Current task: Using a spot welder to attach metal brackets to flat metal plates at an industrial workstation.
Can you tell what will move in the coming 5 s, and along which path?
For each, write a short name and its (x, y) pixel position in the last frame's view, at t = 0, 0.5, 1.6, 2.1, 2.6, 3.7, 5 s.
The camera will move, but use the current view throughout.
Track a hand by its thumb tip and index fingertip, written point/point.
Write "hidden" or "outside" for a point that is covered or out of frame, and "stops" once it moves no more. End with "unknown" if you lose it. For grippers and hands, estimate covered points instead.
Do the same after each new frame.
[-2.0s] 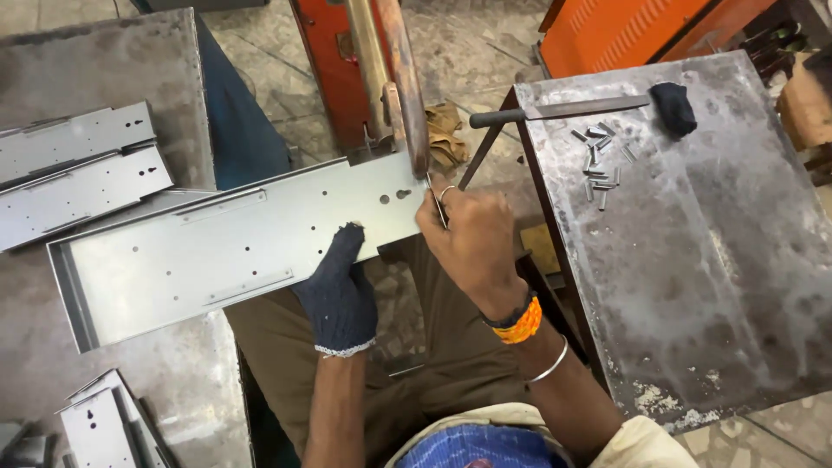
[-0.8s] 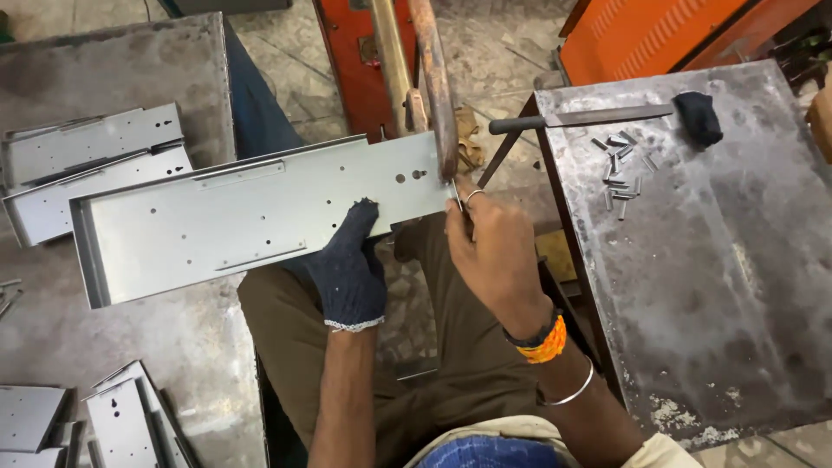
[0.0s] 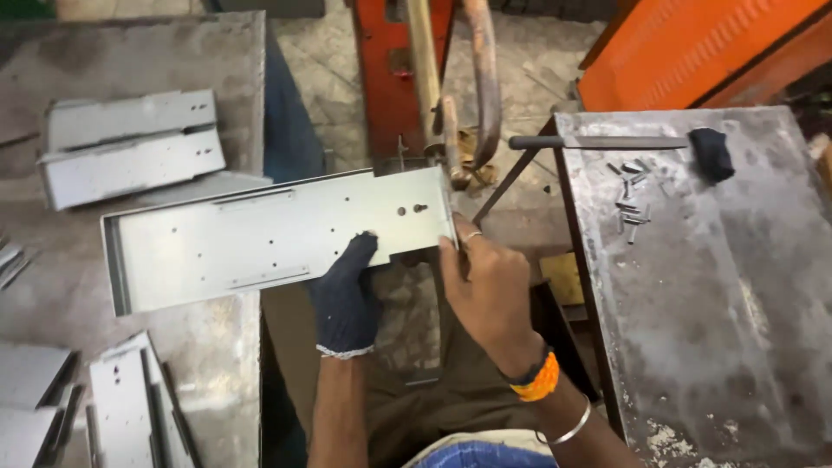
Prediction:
long metal plate with keyhole: (276, 241) outside (178, 370) (178, 370) (178, 370) (178, 370) hidden
long metal plate with keyhole: (208, 189) (208, 189) (224, 206) (264, 219) (401, 237) (441, 236) (418, 258)
small flat metal strip: (456, 238) (275, 334) (351, 256) (430, 237) (606, 246) (531, 254) (599, 255)
left hand: (363, 262)/(372, 239) (160, 384)/(161, 380) (251, 226)/(254, 238) (306, 258)/(294, 231) (416, 253)/(419, 240) (482, 268)/(486, 247) (459, 293)/(475, 264)
right hand: (448, 238)/(449, 215) (290, 342)/(305, 339) (362, 268)/(374, 276) (434, 251)/(433, 254) (596, 260)/(603, 251) (527, 254)/(531, 245) (593, 244)/(596, 228)

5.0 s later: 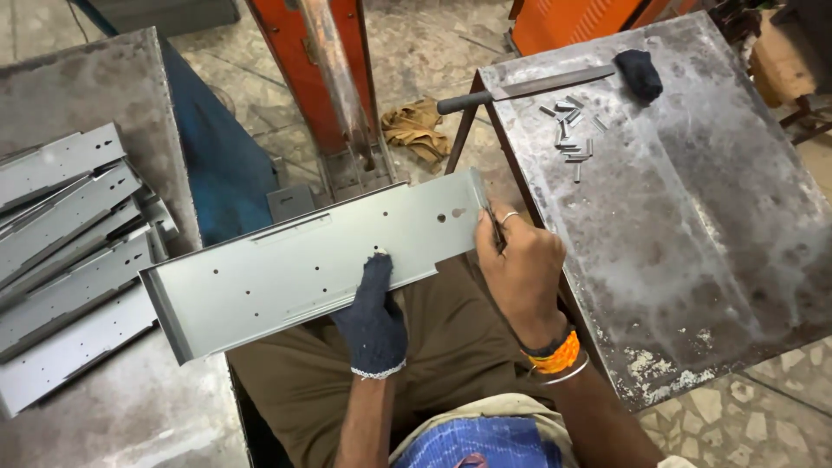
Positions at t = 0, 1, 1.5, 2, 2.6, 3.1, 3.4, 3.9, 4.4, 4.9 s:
long metal plate with keyhole: (318, 266) (208, 249) (219, 260) (231, 229) (224, 213) (171, 291) (144, 464) outside stops
long metal plate with keyhole: (78, 347) (78, 347) (78, 347) (78, 347) (78, 347) (78, 347) (78, 347) (78, 347) outside outside
small flat metal strip: (494, 226) (391, 190) (393, 203) (392, 175) (391, 193) (331, 241) (220, 368) (219, 345) (248, 319) (301, 272)
left hand: (379, 292)/(386, 259) (300, 264)/(302, 225) (304, 274)/(307, 239) (303, 251)/(306, 213) (297, 249)/(298, 209) (249, 295)/(239, 270) (151, 398)/(145, 390) (174, 379)/(178, 379) (108, 355)/(119, 357) (175, 370)/(161, 352)
right hand: (485, 216)/(487, 200) (378, 183)/(383, 174) (375, 205)/(388, 200) (382, 185)/(394, 174) (388, 208)/(390, 186) (307, 236)/(324, 235) (238, 371)/(257, 368) (233, 351)/(254, 351) (260, 327)/(278, 333) (309, 282)/(309, 280)

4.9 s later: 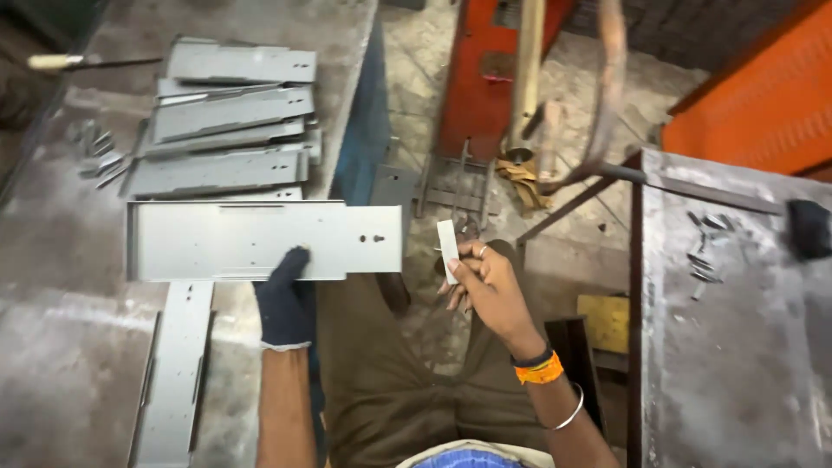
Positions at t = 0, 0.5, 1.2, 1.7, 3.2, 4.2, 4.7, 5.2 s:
long metal plate with keyhole: (264, 241) (509, 240) (595, 250) (582, 255) (574, 269) (542, 261) (573, 282) (563, 286)
small flat metal strip: (449, 250) (629, 301) hidden hidden (668, 285) (598, 280) (608, 315) (653, 306)
tiny metal bracket: hidden hidden hidden (682, 297) hidden (545, 286) (584, 283) (655, 272)
left hand: (304, 276)/(304, 256) (481, 261)/(476, 245) (508, 300)/(533, 279) (519, 278)/(512, 256) (523, 290)/(525, 274) (521, 297)/(533, 284) (544, 291)/(527, 274) (505, 317)/(531, 283)
right hand: (454, 262)/(449, 259) (630, 310)/(636, 294) (679, 289)/(691, 300) (668, 294)/(677, 302) (654, 277)/(655, 276) (618, 289)/(615, 284) (595, 306)/(601, 298) (652, 294)/(681, 283)

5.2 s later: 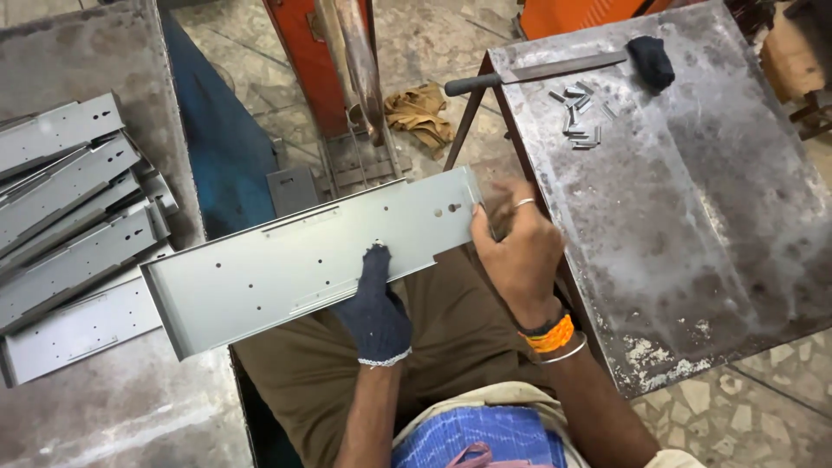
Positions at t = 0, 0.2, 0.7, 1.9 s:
long metal plate with keyhole: (312, 263) (302, 264) (209, 243) (200, 229)
small flat metal strip: (484, 218) (479, 218) (414, 188) (386, 169)
tiny metal bracket: (472, 186) (463, 183) (394, 150) (373, 153)
left hand: (376, 289)/(382, 247) (366, 283)/(372, 248) (314, 246)/(324, 222) (299, 214)/(289, 199)
right hand: (478, 207)/(497, 185) (470, 207)/(469, 189) (399, 178)/(402, 149) (375, 177)/(381, 155)

